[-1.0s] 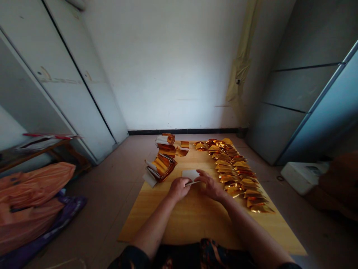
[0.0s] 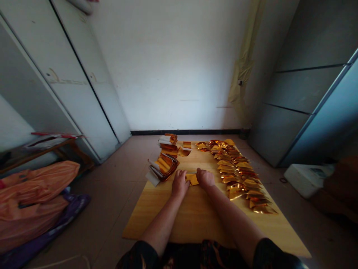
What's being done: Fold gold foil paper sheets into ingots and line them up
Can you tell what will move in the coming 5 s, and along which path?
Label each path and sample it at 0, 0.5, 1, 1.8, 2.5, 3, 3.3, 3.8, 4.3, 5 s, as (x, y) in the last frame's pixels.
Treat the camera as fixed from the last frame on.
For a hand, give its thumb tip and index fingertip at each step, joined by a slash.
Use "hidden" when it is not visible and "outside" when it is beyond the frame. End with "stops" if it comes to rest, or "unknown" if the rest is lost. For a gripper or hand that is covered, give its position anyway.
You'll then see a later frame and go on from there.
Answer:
left hand: (187, 180)/(187, 171) (185, 179)/(186, 173) (187, 179)/(187, 174) (188, 180)/(190, 180) (189, 183)/(190, 178) (189, 182)/(189, 177) (190, 183)/(188, 176) (190, 184)/(188, 176) (184, 178)/(185, 176) (186, 179)/(186, 180)
right hand: (197, 174)/(197, 174) (199, 175)/(199, 172) (198, 174)/(198, 173) (199, 175)/(199, 175) (196, 181)/(202, 178) (194, 182)/(201, 178) (197, 178)/(199, 174) (197, 177)/(197, 174) (196, 182)/(194, 178) (196, 178)/(198, 176)

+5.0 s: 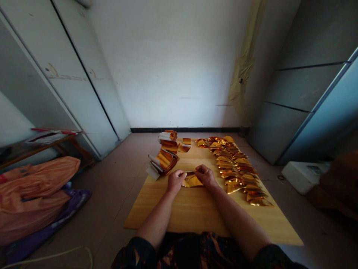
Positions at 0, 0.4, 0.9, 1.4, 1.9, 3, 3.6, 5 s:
left hand: (185, 173)/(185, 175) (185, 173)/(184, 177) (184, 172)/(183, 176) (185, 172)/(182, 177) (184, 173)/(183, 176) (188, 178)/(187, 178) (186, 184)/(187, 176) (184, 173)/(186, 169)
right hand: (195, 173)/(197, 171) (196, 173)/(198, 170) (195, 172)/(197, 170) (195, 173)/(197, 171) (197, 173)/(195, 173) (194, 188)/(191, 188) (199, 185)/(199, 190) (197, 173)/(197, 172)

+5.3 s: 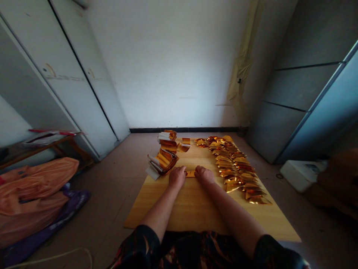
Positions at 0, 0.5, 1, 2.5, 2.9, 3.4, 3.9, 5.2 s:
left hand: (184, 173)/(185, 168) (185, 172)/(186, 173) (186, 175)/(186, 174) (182, 177)/(185, 176) (183, 179)/(186, 180) (185, 174)/(186, 177) stops
right hand: (197, 173)/(197, 172) (196, 172)/(196, 172) (192, 175)/(195, 173) (202, 174)/(199, 174) (201, 179)/(199, 179) (200, 176)/(200, 176) (198, 174)/(200, 175) (196, 173)/(196, 174)

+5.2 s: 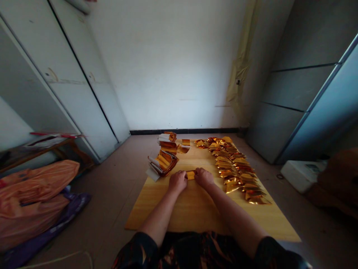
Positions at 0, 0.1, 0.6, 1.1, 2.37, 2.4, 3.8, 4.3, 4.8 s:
left hand: (184, 177)/(186, 177) (185, 177)/(186, 177) (184, 178)/(186, 177) (184, 178)/(186, 178) (183, 179)/(183, 167) (183, 179)/(184, 168) (184, 182)/(184, 184) (184, 185)/(183, 187) (186, 185)/(185, 186)
right hand: (196, 174)/(196, 175) (194, 176)/(196, 174) (197, 178)/(197, 175) (201, 175)/(198, 174) (199, 176)/(197, 176) (199, 176)/(197, 176) (197, 179)/(199, 181) (200, 181)/(200, 184) (199, 182)/(199, 182)

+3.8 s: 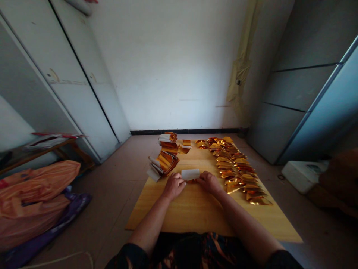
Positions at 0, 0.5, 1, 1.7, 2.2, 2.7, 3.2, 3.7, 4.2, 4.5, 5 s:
left hand: (185, 183)/(185, 185) (184, 185)/(184, 188) (186, 186)/(186, 187) (186, 184)/(189, 184) (185, 184)/(187, 181) (187, 184)/(190, 184) (185, 181)/(189, 181) (190, 186)/(193, 184) (190, 185)/(193, 186) (189, 187)/(194, 185) (189, 190)/(195, 186)
right hand: (198, 179)/(200, 181) (201, 181)/(201, 185) (200, 182)/(199, 183) (197, 174)/(194, 172) (194, 181)/(192, 181) (196, 184)/(197, 185) (197, 190)/(197, 188) (197, 185)/(198, 187) (199, 185)/(197, 186) (198, 181)/(197, 182) (198, 181)/(197, 181)

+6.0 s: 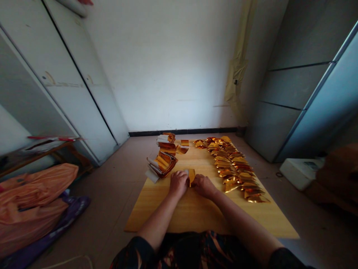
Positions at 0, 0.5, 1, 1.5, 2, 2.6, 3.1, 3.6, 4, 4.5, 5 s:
left hand: (187, 180)/(189, 181) (189, 189)/(190, 187) (188, 184)/(188, 187) (190, 185)/(189, 186) (189, 183)/(191, 184) (189, 186)/(191, 186) (187, 190)/(191, 188) (187, 191)/(191, 190) (188, 193)/(191, 186) (188, 195)/(192, 188) (189, 190)/(191, 189)
right hand: (195, 185)/(192, 188) (197, 184)/(194, 188) (197, 183)/(194, 187) (194, 183)/(192, 184) (196, 180)/(191, 182) (194, 183)/(191, 184) (192, 180)/(192, 182) (192, 180)/(191, 180) stops

